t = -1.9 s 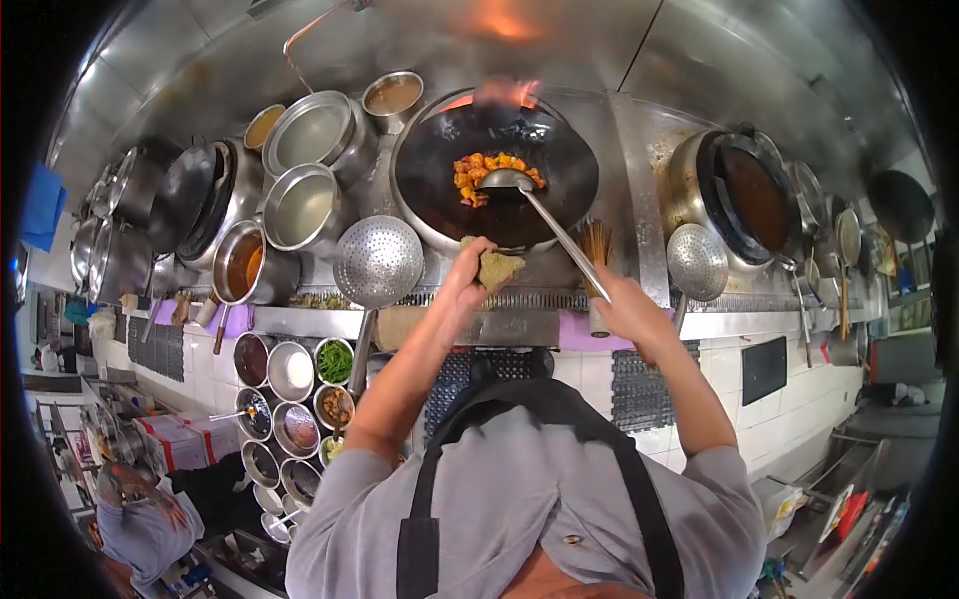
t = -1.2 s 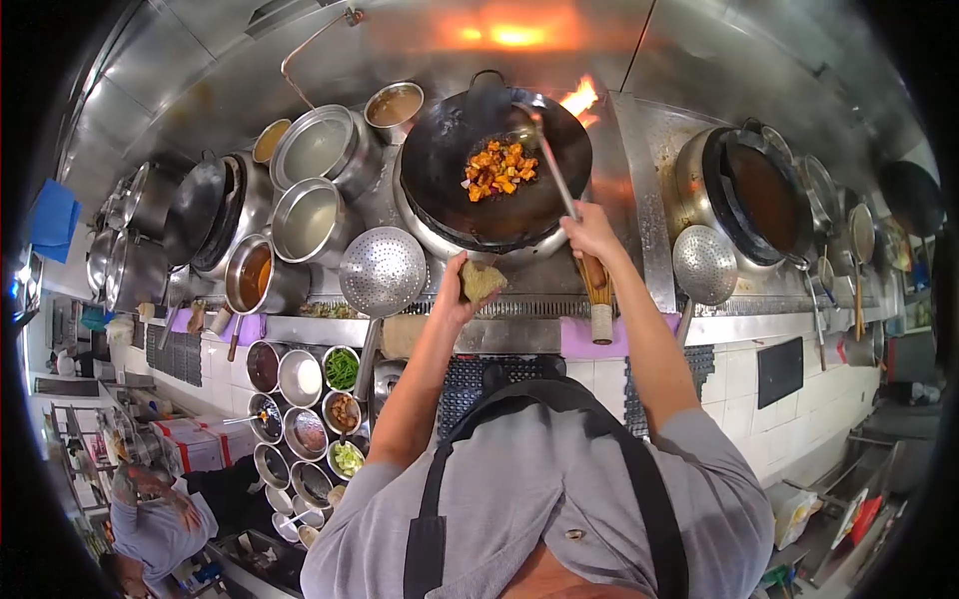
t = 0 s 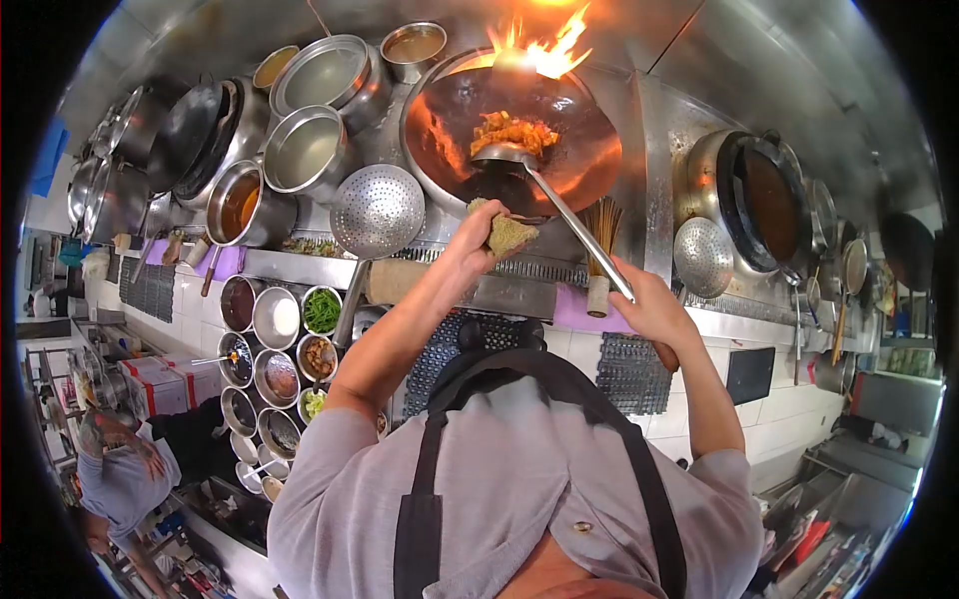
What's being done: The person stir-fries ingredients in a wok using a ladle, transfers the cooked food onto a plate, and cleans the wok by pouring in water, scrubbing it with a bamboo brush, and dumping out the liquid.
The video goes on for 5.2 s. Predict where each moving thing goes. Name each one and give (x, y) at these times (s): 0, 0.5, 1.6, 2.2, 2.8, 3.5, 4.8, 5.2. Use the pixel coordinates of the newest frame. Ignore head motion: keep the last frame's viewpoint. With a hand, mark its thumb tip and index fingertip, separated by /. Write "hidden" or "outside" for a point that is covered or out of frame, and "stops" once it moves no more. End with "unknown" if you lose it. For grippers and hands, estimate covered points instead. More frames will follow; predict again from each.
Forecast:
black wok with loop handles: (512, 141) (514, 136) (491, 119) (491, 119) (491, 119) (510, 114) (508, 135) (501, 107)
long steel ladle with wooden grip: (568, 214) (556, 203) (519, 163) (244, 213) (248, 194) (574, 145) (566, 190) (639, 170)
olive-yellow cloth: (506, 234) (493, 238) (462, 257) (377, 366) (373, 343) (487, 218) (484, 232) (471, 257)
orange stir-fried food pieces: (512, 133) (520, 128) (505, 121) (505, 121) (505, 121) (505, 121) (512, 111) (523, 71)
left hand: (503, 206)/(511, 210) (490, 215)/(499, 216) (464, 232)/(479, 236) (369, 353)/(377, 329) (367, 329)/(377, 309) (478, 186)/(496, 197) (484, 202)/(491, 202) (477, 231)/(472, 215)
right hand: (613, 291)/(611, 252) (592, 293)/(598, 254) (542, 247)/(527, 224) (277, 221)/(281, 216) (284, 205)/(281, 208) (583, 228)/(594, 193) (591, 272)/(597, 240) (588, 264)/(609, 240)

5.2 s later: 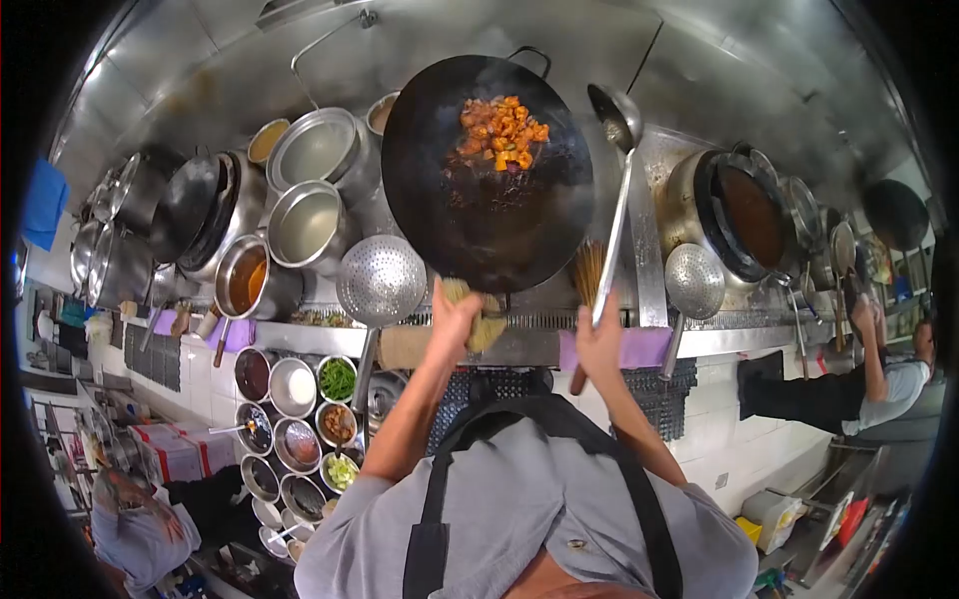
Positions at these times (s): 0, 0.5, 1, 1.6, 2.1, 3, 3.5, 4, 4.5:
black wok with loop handles: (487, 174) (477, 225) (456, 304) outside outside outside outside outside outside
long steel ladle with wooden grip: (619, 214) (534, 279) (542, 327) (432, 572) outside outside outside outside outside
olive-yellow cloth: (477, 317) (468, 337) (463, 422) outside outside outside outside outside outside
orange stir-fried food pieces: (502, 133) (489, 228) (472, 287) (397, 588) outside outside outside stops
left hand: (480, 293)/(473, 278) (466, 311)/(478, 308) (462, 407)/(461, 389) outside outside outside outside outside outside
right hand: (584, 309)/(600, 284) (576, 306)/(552, 310) (609, 376)/(587, 362) (496, 553)/(479, 545) outside outside outside outside outside

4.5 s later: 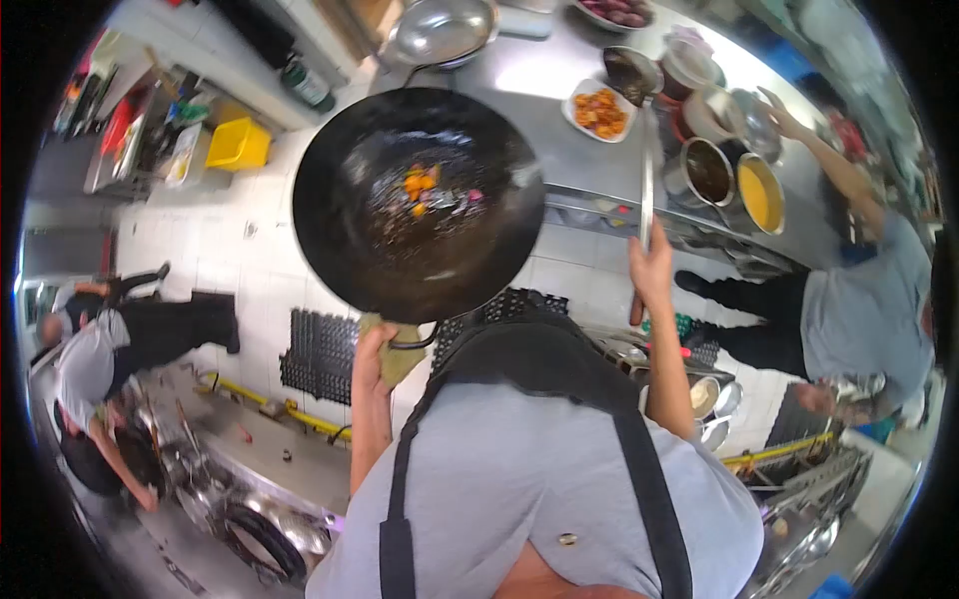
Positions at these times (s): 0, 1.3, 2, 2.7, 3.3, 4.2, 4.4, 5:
black wok with loop handles: (418, 205) (442, 190) (452, 190) (453, 187) (450, 186) (439, 192) stops
long steel ladle with wooden grip: (647, 168) (548, 257) (636, 168) (640, 166) (641, 178) (516, 277) (528, 215) (479, 266)
olive-yellow cloth: (396, 350) (405, 329) (413, 329) stops
left hand: (391, 329)/(396, 315) (403, 302)/(410, 288) (408, 302)/(416, 290) stops
right hand: (634, 243)/(646, 216) (633, 350)/(604, 328) (631, 237)/(642, 211) (637, 243)/(653, 214) (630, 262)/(633, 236) (607, 351)/(581, 334) (581, 306)/(569, 277) (588, 336)/(558, 322)

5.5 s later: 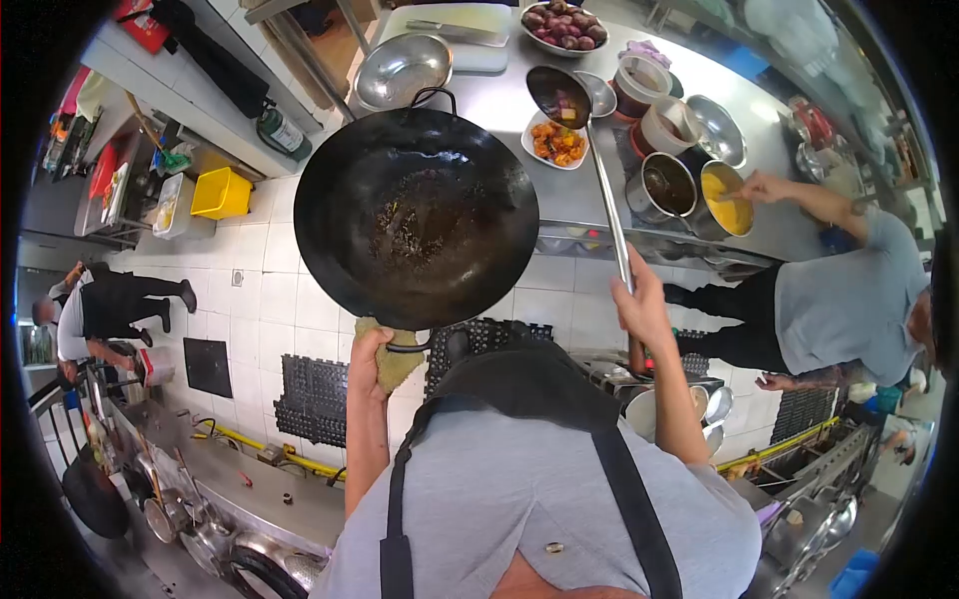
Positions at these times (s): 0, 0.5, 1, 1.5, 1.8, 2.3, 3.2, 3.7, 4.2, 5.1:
black wok with loop handles: (417, 219) (443, 177) (439, 180) (441, 185) (442, 193) (440, 205) (437, 311) (456, 504) outside outside
long steel ladle with wooden grip: (605, 192) (592, 192) (593, 196) (599, 203) (607, 210) (620, 220) (493, 406) (420, 574) outside outside
olive-yellow cloth: (394, 356) (414, 312) (414, 319) (418, 321) (418, 331) (418, 347) (309, 369) (339, 473) (403, 572) outside
left hand: (388, 330)/(394, 313) (410, 284)/(415, 265) (409, 288)/(414, 268) (412, 295)/(416, 276) (413, 304)/(417, 286) (411, 322)/(416, 304) (319, 358)/(340, 349) (355, 485)/(366, 482) (414, 586)/(416, 583) outside
right hand: (613, 283)/(620, 250) (605, 276)/(617, 241) (608, 285)/(621, 246) (616, 289)/(628, 250) (622, 295)/(635, 255) (621, 295)/(630, 263) (436, 470)/(449, 460) (361, 572)/(382, 568) outside outside

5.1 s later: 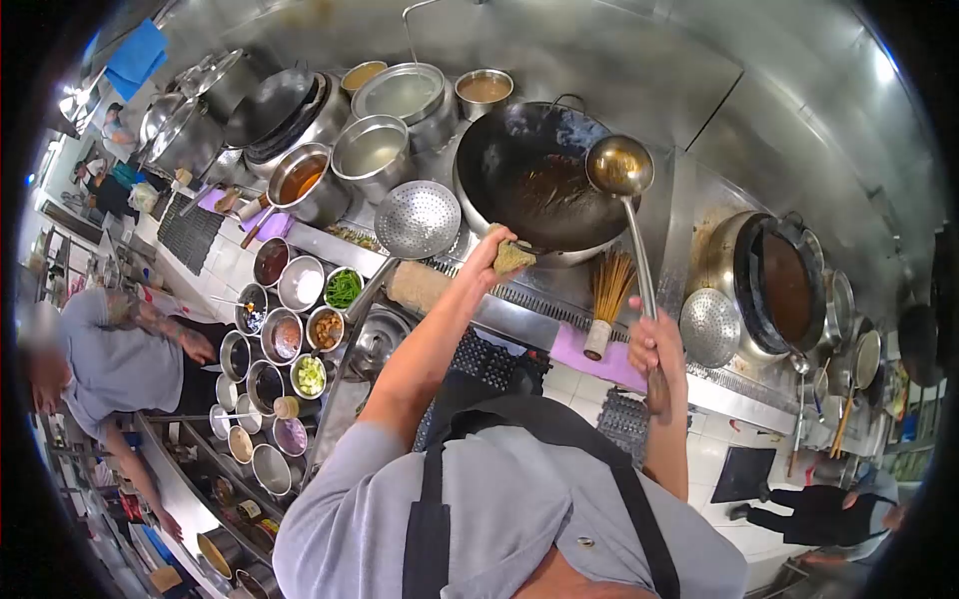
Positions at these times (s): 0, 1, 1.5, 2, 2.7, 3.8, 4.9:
long steel ladle with wooden grip: (640, 252) (467, 91) (500, 81) (559, 179) (490, 147) (467, 123) (469, 136)
olive-yellow cloth: (511, 256) (415, 269) (420, 276) stops
bamboo wok brush: (607, 302) (607, 302) (607, 302) (607, 302) (608, 160) (614, 170) (541, 146)
left hand: (512, 234)/(520, 237) (426, 292)/(423, 256) (427, 288)/(424, 253) (528, 209)/(552, 217) (420, 145)/(423, 141) (391, 134)/(406, 120) (400, 140)/(404, 139)
right hand: (647, 314)/(635, 300) (476, 96)/(473, 99) (529, 108)/(509, 102) (565, 212)/(554, 242) (607, 219)/(629, 187) (625, 198)/(625, 176) (558, 183)/(569, 163)

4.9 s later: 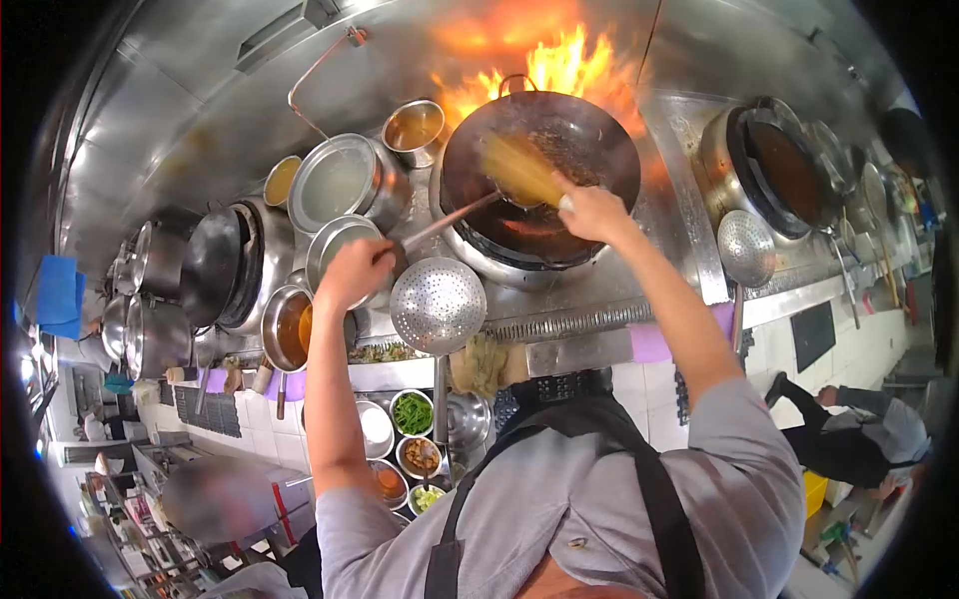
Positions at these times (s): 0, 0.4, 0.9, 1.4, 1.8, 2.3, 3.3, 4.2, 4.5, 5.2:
long steel ladle with wooden grip: (462, 214) (457, 209) (446, 222) (456, 239) (332, 214) (327, 221) (518, 241) (649, 282) stops
bamboo wok brush: (532, 175) (569, 188) (569, 190) (624, 223) (652, 246) (686, 271) (714, 274) (528, 193) (552, 226) (554, 141)
left hand: (391, 262)/(391, 255) (404, 227)/(400, 229) (404, 249)/(397, 246) (435, 312)/(431, 301) (347, 302)/(341, 304) (319, 235)/(320, 240) (486, 334)/(472, 299) (647, 361)/(640, 324) (617, 381)/(617, 355) (377, 498)/(432, 465)
right hand: (577, 212)/(572, 181) (591, 212)/(578, 190) (593, 222)/(587, 199) (660, 274)/(663, 232) (687, 301)/(690, 263) (718, 321)/(718, 283) (741, 324)/(745, 289) (560, 206)/(544, 179) (595, 229)/(575, 206) (589, 171)/(578, 146)

